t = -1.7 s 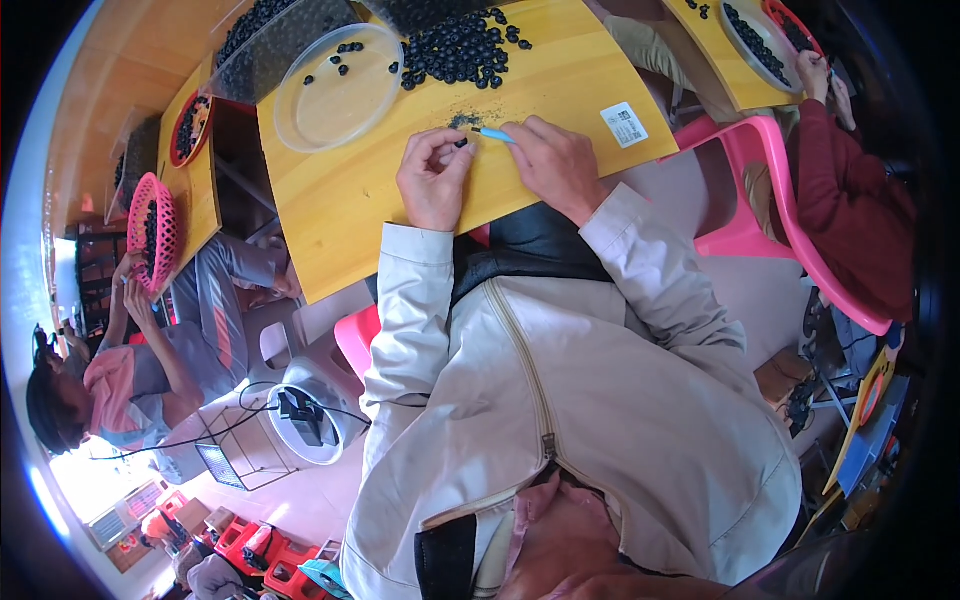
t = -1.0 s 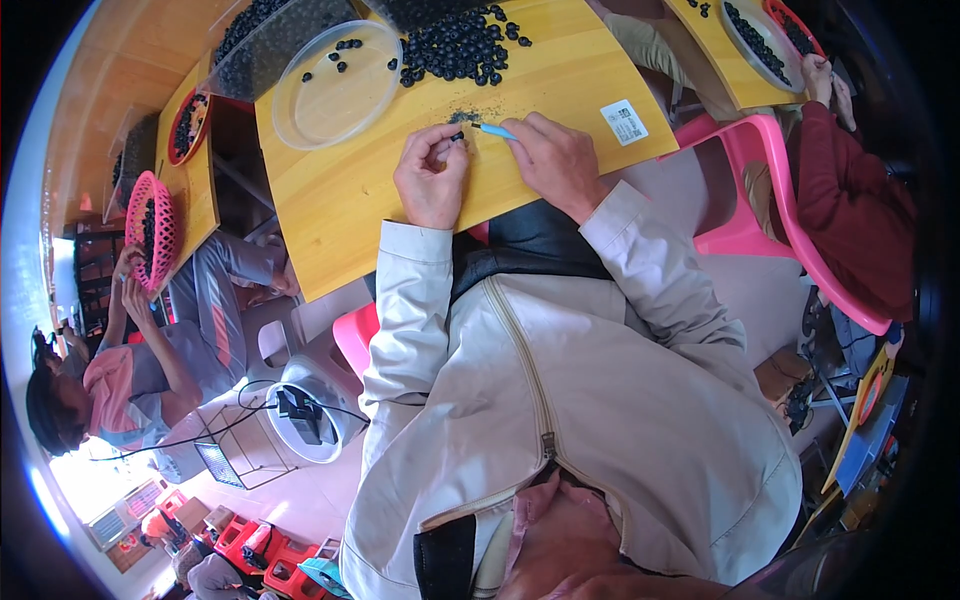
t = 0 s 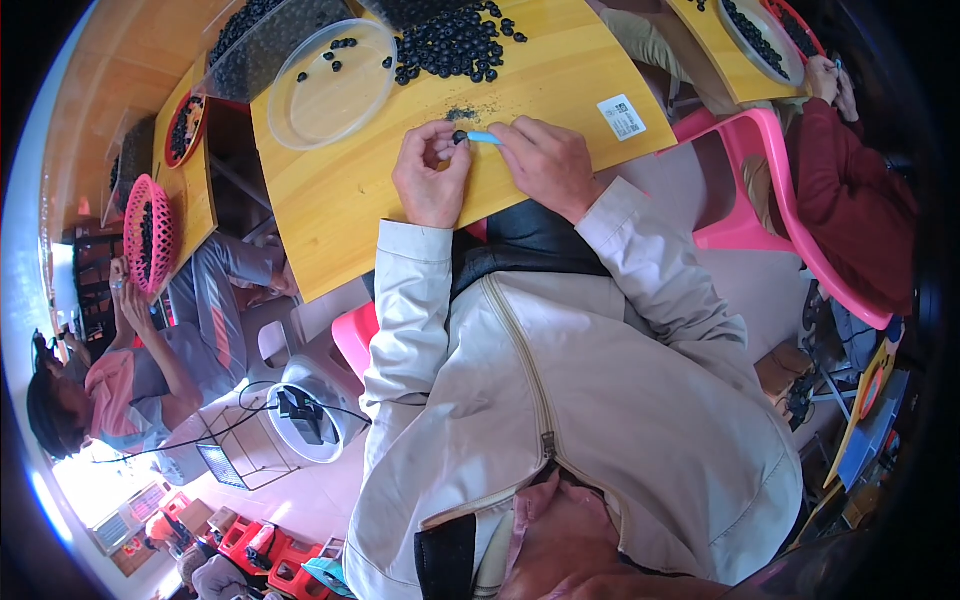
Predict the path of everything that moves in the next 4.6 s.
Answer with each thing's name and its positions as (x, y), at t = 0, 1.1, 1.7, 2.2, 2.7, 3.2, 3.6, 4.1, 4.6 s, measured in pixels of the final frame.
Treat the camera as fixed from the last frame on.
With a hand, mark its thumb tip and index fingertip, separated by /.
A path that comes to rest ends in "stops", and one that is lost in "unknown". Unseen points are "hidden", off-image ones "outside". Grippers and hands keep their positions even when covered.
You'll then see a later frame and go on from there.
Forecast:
small black plastic piece: hidden hidden (432, 83) (434, 86) (452, 133) (463, 135) (464, 137) (460, 136) (336, 81)
left hand: (465, 143)/(446, 123) (436, 77)/(441, 58) (432, 87)/(429, 71) (436, 93)/(428, 81) (457, 140)/(452, 123) (469, 141)/(457, 121) (469, 144)/(456, 121) (466, 141)/(449, 120) (351, 83)/(346, 69)

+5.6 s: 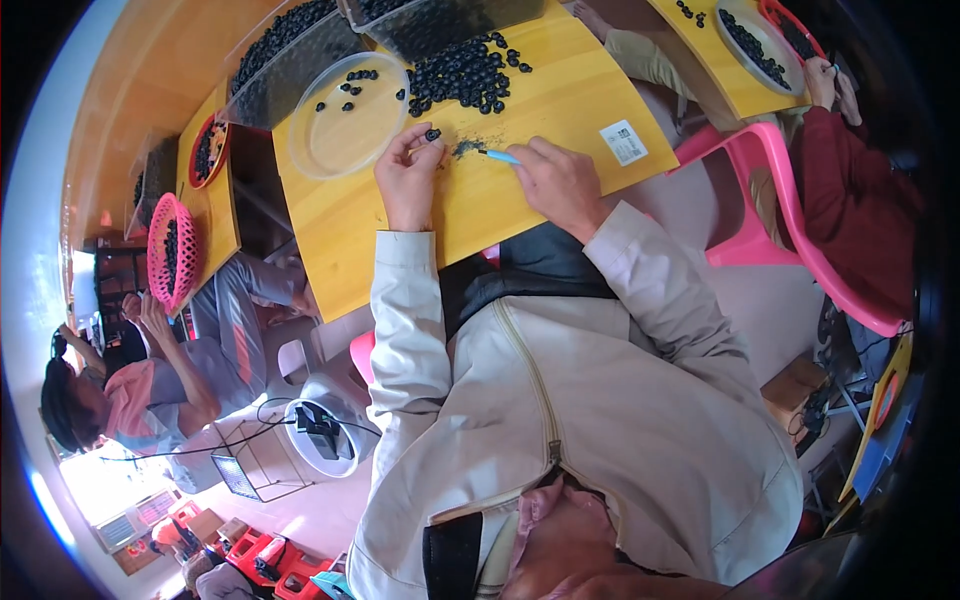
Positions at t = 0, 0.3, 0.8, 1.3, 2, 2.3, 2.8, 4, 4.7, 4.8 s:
small black plastic piece: (432, 135) (420, 149) (456, 159) (470, 167) (469, 167) (465, 164) (339, 103) hidden hidden hidden
small black plastic piece: hidden hidden hidden hidden hidden hidden hidden (453, 155) (473, 160) (473, 161)
left hand: (435, 141)/(428, 127) (419, 155)/(414, 138) (460, 166)/(449, 149) (477, 171)/(462, 152) (475, 173)/(458, 154) (471, 172)/(459, 154) (348, 106)/(341, 100) (455, 160)/(447, 145) (478, 168)/(464, 145) (478, 168)/(464, 146)

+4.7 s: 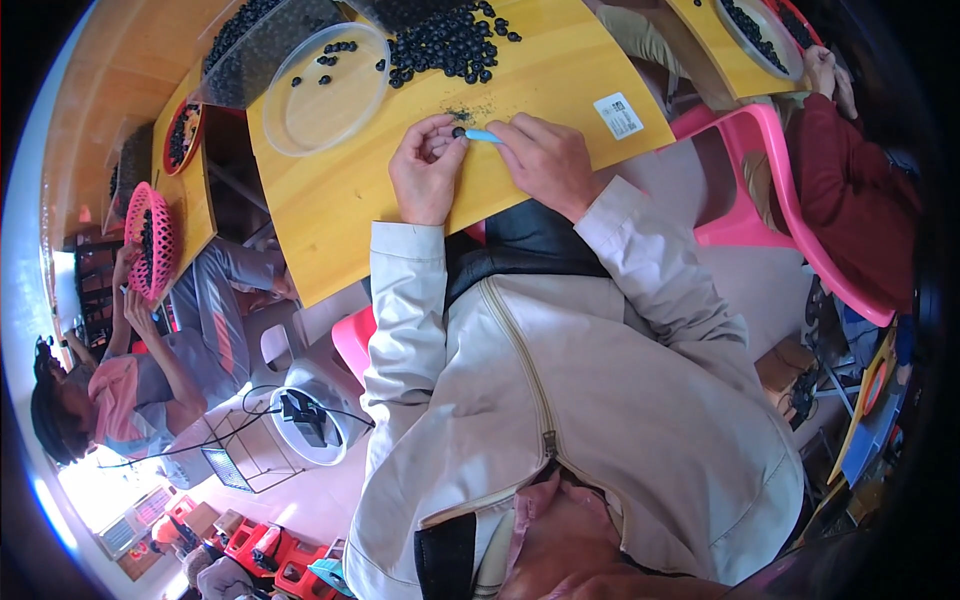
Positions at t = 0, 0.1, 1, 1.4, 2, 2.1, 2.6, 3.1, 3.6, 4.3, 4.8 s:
light blue trimming knife: (483, 135) (483, 135) (490, 127) (492, 128) (491, 125) (490, 126) (486, 129) (486, 128) (509, 123) (502, 127) (490, 136)
small black plastic piece: hidden hidden hidden hidden hidden hidden hidden (448, 90) (474, 140) (479, 142) (460, 137)
left hand: (463, 140)/(448, 116) (464, 140)/(449, 117) (358, 78)/(347, 69) (692, 534)/(724, 506) (619, 370)/(669, 355) (528, 156)/(559, 124) (449, 82)/(454, 69) (449, 101)/(440, 93) (475, 150)/(464, 137) (484, 153)/(472, 140) (467, 145)/(454, 132)

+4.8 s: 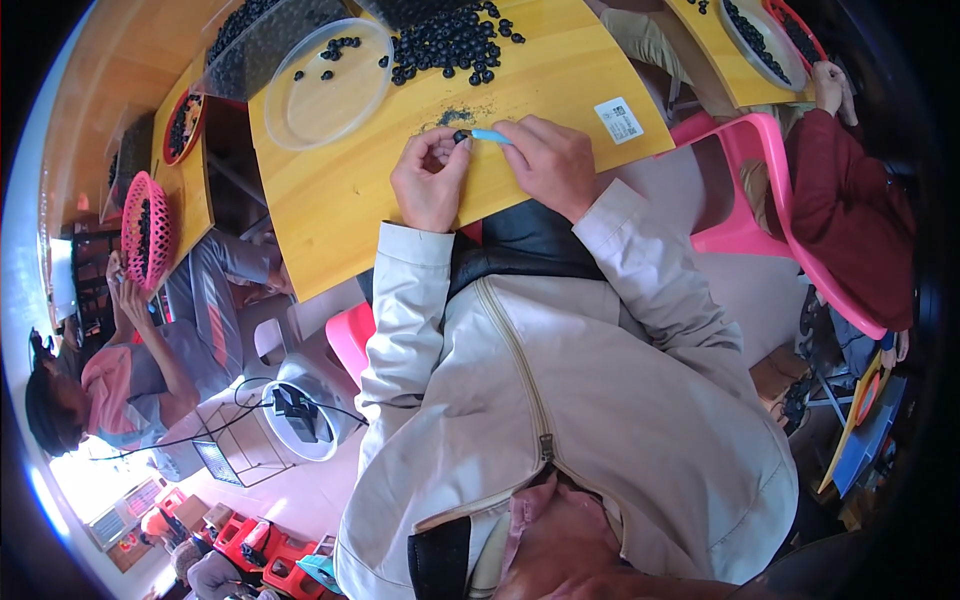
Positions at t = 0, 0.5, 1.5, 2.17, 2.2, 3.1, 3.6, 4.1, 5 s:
light blue trimming knife: (490, 136) (488, 133) (482, 140) (497, 128) (495, 127) (503, 115) (495, 120) (487, 136) (485, 136)
small black plastic piece: (461, 136) (463, 137) (460, 138) (377, 107) (372, 104) hidden hidden hidden hidden
small black plastic piece: hidden hidden hidden hidden hidden (441, 75) (447, 130) (462, 134) (461, 133)
left hand: (467, 144)/(455, 131) (467, 145)/(457, 132) (464, 146)/(454, 135) (385, 114)/(374, 108) (378, 110)/(367, 105) (449, 82)/(430, 77) (455, 138)/(446, 120) (470, 140)/(455, 118) (467, 139)/(444, 124)
right hand: (506, 142)/(499, 129) (507, 143)/(501, 130) (504, 147)/(495, 132) (513, 135)/(509, 125) (512, 137)/(508, 125) (516, 126)/(513, 115) (508, 133)/(506, 119) (504, 145)/(500, 133) (500, 143)/(499, 136)

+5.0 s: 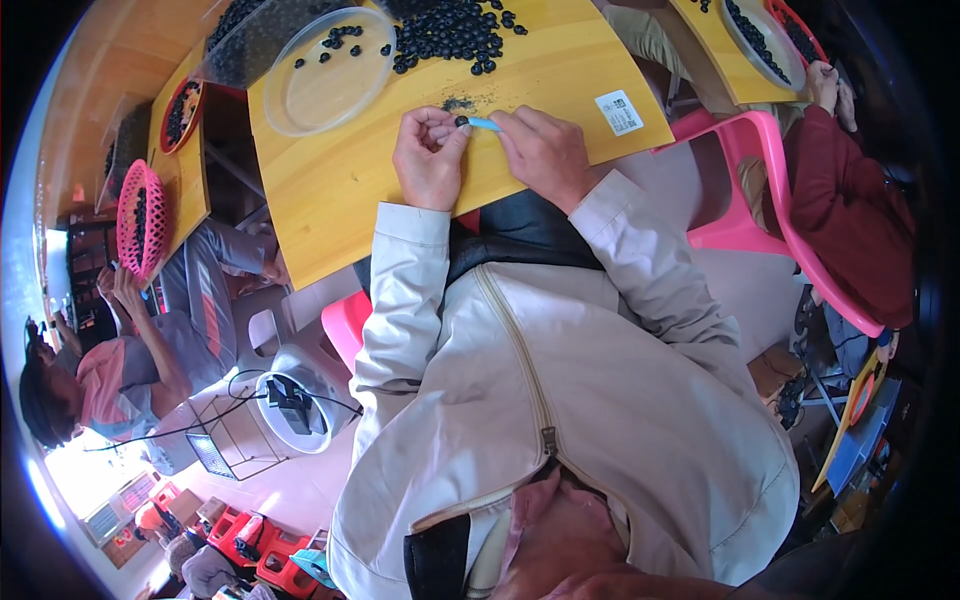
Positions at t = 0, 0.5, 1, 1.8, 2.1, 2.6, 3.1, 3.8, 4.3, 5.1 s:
light blue trimming knife: (485, 124) (488, 117) (494, 116) (507, 103) (505, 107) (492, 121) (489, 124) (491, 115) (516, 98) (526, 92)
small black plastic piece: hidden hidden hidden (463, 72) (451, 99) (466, 120) (466, 120) (463, 119) (339, 70) hidden
left hand: (467, 128)/(444, 113) (466, 130)/(449, 109) (386, 95)/(380, 87) (469, 81)/(454, 71) (455, 106)/(449, 94) (471, 127)/(458, 104) (471, 127)/(458, 103) (467, 126)/(455, 105) (351, 73)/(340, 56) (474, 79)/(468, 68)
right hand: (500, 132)/(499, 126) (505, 127)/(502, 116) (509, 126)/(504, 115) (517, 113)/(515, 102) (513, 114)/(511, 104) (508, 128)/(503, 117) (505, 133)/(499, 120) (507, 126)/(503, 114) (523, 104)/(520, 97) (527, 97)/(528, 89)

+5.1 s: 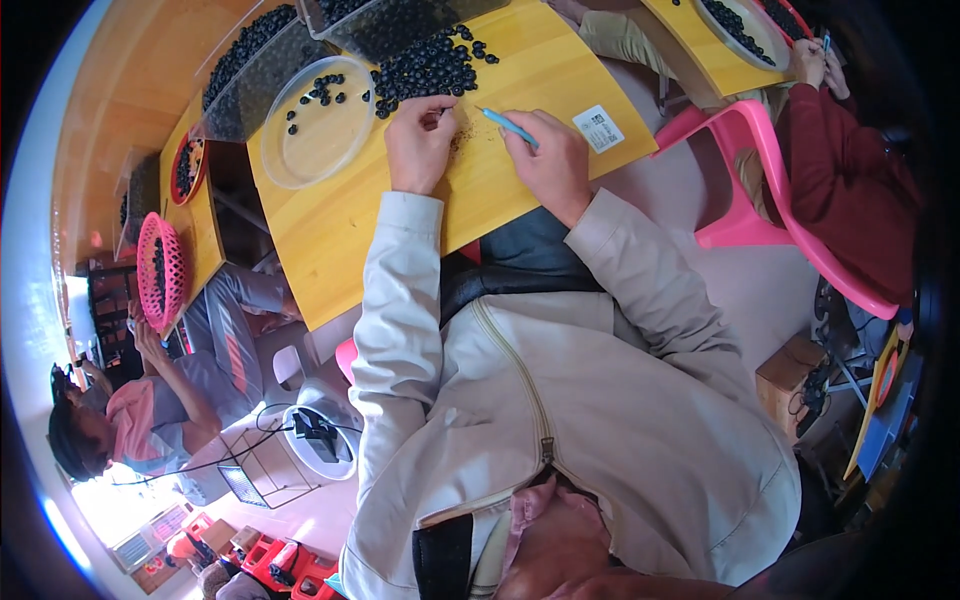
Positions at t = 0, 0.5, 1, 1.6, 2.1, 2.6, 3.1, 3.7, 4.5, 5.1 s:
light blue trimming knife: (504, 123) (481, 140) (475, 154) (477, 145) (482, 144) (483, 145) (477, 149) (474, 157) (474, 156) (482, 145)
small black plastic piece: hidden (449, 149) (451, 151) (452, 153) (448, 152) (446, 152) (444, 153) (452, 153) (452, 154) (423, 150)
left hand: (456, 114)/(450, 103) (455, 156)/(444, 140) (458, 157)/(443, 136) (457, 160)/(439, 138) (457, 161)/(445, 140) (455, 159)/(444, 142) (452, 158)/(441, 142) (457, 160)/(443, 141) (460, 160)/(441, 139) (424, 156)/(415, 143)
right hand: (506, 128)/(506, 119) (494, 147)/(489, 136) (491, 162)/(484, 150) (493, 155)/(489, 144) (494, 151)/(491, 141) (494, 151)/(490, 143) (492, 158)/(489, 146) (491, 164)/(484, 151) (490, 162)/(487, 153) (496, 153)/(494, 145)

